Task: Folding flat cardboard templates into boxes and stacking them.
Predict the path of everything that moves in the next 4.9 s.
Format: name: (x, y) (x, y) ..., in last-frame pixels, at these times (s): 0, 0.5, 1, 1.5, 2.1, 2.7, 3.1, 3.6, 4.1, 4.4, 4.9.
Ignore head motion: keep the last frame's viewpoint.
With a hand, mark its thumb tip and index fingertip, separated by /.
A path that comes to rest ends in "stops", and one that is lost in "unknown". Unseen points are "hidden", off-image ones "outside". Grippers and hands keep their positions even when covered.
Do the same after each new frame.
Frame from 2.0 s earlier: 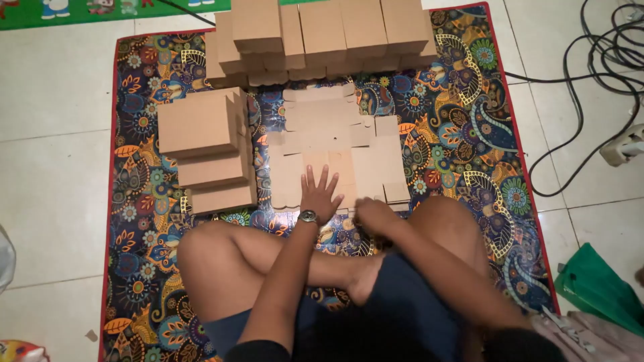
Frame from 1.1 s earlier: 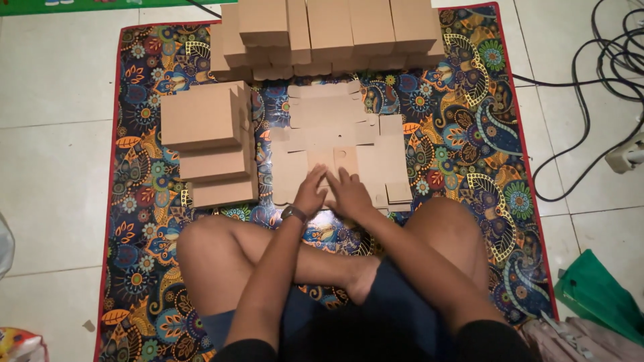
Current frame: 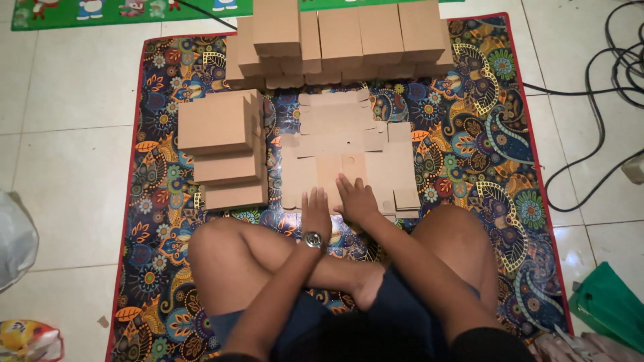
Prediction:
brown cardboard box template: (338, 149) (337, 150) (338, 149) (333, 160) (337, 166) (340, 168) (342, 190) stops
left hand: (324, 210)/(324, 193) (328, 230)/(325, 213) (328, 235)/(324, 219) (332, 227)/(327, 231) (322, 175)/(320, 171) (337, 185)/(329, 178) (319, 185)/(311, 192) (319, 170)/(321, 166) (322, 166)/(302, 151) (322, 162)/(315, 140) (332, 159)/(316, 141)
right hand: (334, 208)/(338, 181) (333, 207)/(338, 181) (334, 208)/(337, 182) (347, 217)/(344, 206) (363, 171)/(364, 162) (356, 170)/(360, 169) (377, 181)/(377, 183) (347, 181)/(352, 175) (359, 165)/(371, 152) (353, 159)/(355, 139) (350, 163)/(354, 150)

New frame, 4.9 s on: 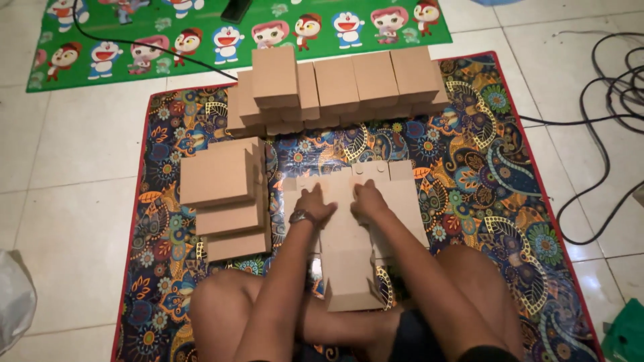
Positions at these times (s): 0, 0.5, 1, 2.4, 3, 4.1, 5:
brown cardboard box template: (344, 233) (347, 237) (347, 239) (357, 203) (348, 224) (349, 225) (354, 228)
left hand: (334, 206)/(318, 187) (322, 191)/(323, 177) (301, 211)/(318, 203) (372, 218)/(346, 204) (371, 236)/(353, 208) (350, 232)/(341, 212) (318, 248)/(307, 231)
right hand: (353, 208)/(356, 194) (366, 190)/(373, 171) (381, 193)/(372, 193) (406, 184)/(404, 179) (360, 225)/(354, 214) (396, 225)/(390, 218) (400, 191)/(392, 187)

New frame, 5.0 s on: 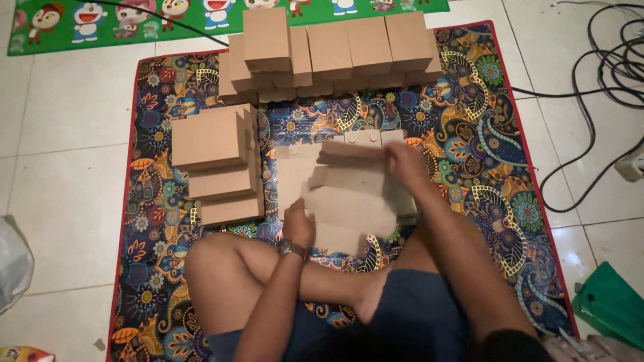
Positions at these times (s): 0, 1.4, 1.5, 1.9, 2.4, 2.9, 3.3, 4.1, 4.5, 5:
brown cardboard box template: (349, 196) (328, 167) (330, 167) (334, 168) (337, 169) (337, 168) (337, 170) (339, 178) stops
left hand: (313, 216)/(303, 200) (307, 210)/(309, 203) (308, 210)/(313, 205) (331, 213)/(320, 205) (316, 210)/(314, 187) (336, 211)/(330, 196) (330, 212)/(328, 198) (329, 208)/(330, 198) (334, 210)/(330, 193) (334, 214)/(323, 193)
right hand: (394, 159)/(387, 155) (375, 212)/(376, 215) (363, 217)/(363, 213) (357, 214)/(353, 211) (362, 201)/(356, 191) (340, 213)/(341, 185) (355, 207)/(343, 190) (354, 201)/(347, 195) (344, 190)/(336, 170) (345, 212)/(334, 180)

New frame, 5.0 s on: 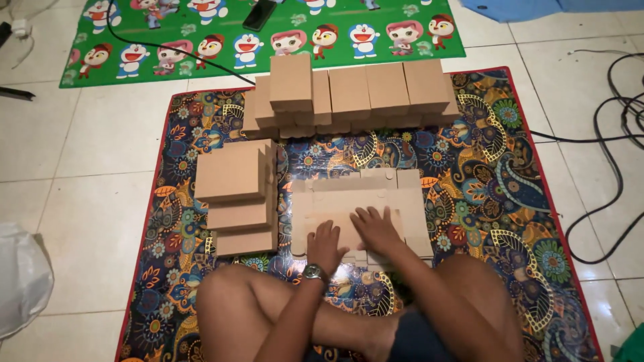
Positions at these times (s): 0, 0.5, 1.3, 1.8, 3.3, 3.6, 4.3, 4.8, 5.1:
brown cardboard box template: (351, 213) (346, 210) (350, 199) (352, 204) (356, 206) (358, 204) (353, 207) (342, 206) (338, 206)
left hand: (348, 249)/(338, 227) (331, 249)/(307, 213) (299, 222)/(312, 224) (315, 230)/(318, 230) (321, 238)/(320, 235) (319, 238)/(318, 235) (327, 242)/(325, 237) (322, 238)/(313, 237) (367, 264)/(364, 258)
right hand: (360, 250)/(350, 216) (376, 248)/(360, 210) (374, 229)/(371, 229) (342, 250)/(336, 223) (334, 278)/(333, 248) (331, 265)/(334, 254) (334, 260)/(327, 250) (394, 238)/(391, 236) (373, 247)/(377, 243)

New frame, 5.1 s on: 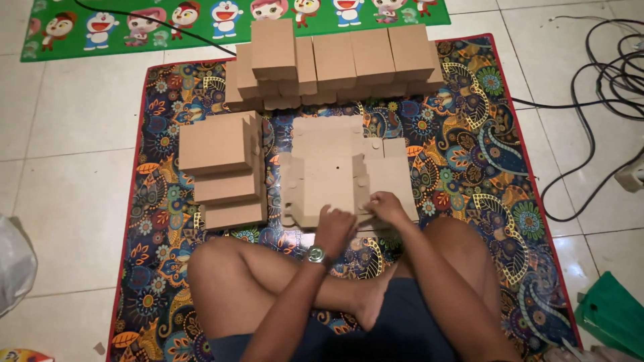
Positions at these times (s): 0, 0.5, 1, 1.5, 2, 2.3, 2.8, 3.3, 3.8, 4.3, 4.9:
brown cardboard box template: (328, 173) (328, 171) (332, 170) (329, 169) (328, 169) (333, 169) (342, 175) (339, 171) (340, 172) (337, 169) (346, 182)
left hand: (357, 227)/(354, 222) (350, 214)/(349, 203) (353, 214)/(352, 200) (352, 211)/(351, 198) (353, 215)/(356, 201) (337, 207)/(343, 199) (312, 206)/(301, 199) (332, 208)/(327, 202) (330, 209)/(324, 199) (322, 207)/(319, 198) (326, 202)/(326, 204)
right hand: (363, 212)/(367, 208) (360, 206)/(362, 210) (359, 205)/(360, 209) (362, 202)/(361, 206) (357, 204)/(360, 202) (371, 204)/(368, 204) (348, 217)/(349, 200) (332, 218)/(339, 222) (317, 186)/(327, 176) (318, 169)/(318, 170) (333, 202)/(333, 202)

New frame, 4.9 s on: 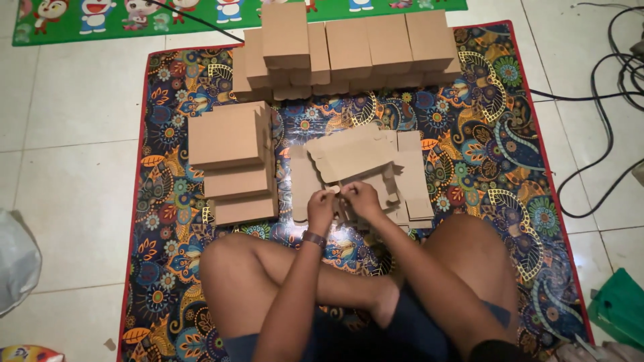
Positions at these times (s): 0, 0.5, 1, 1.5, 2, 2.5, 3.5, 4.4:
left hand: (335, 194)/(334, 195) (336, 194)/(335, 198) (341, 192)/(330, 190) (327, 187)/(325, 186) (355, 181)/(347, 175) (395, 163)/(379, 170) (375, 185)/(377, 180) (367, 187)/(371, 186)
right hand: (342, 194)/(341, 194) (342, 195)/(342, 195) (342, 195)/(341, 195) (374, 186)/(385, 187) (381, 188)/(388, 183) (382, 186)/(378, 186) (374, 185)/(375, 187) (378, 180)/(378, 189)

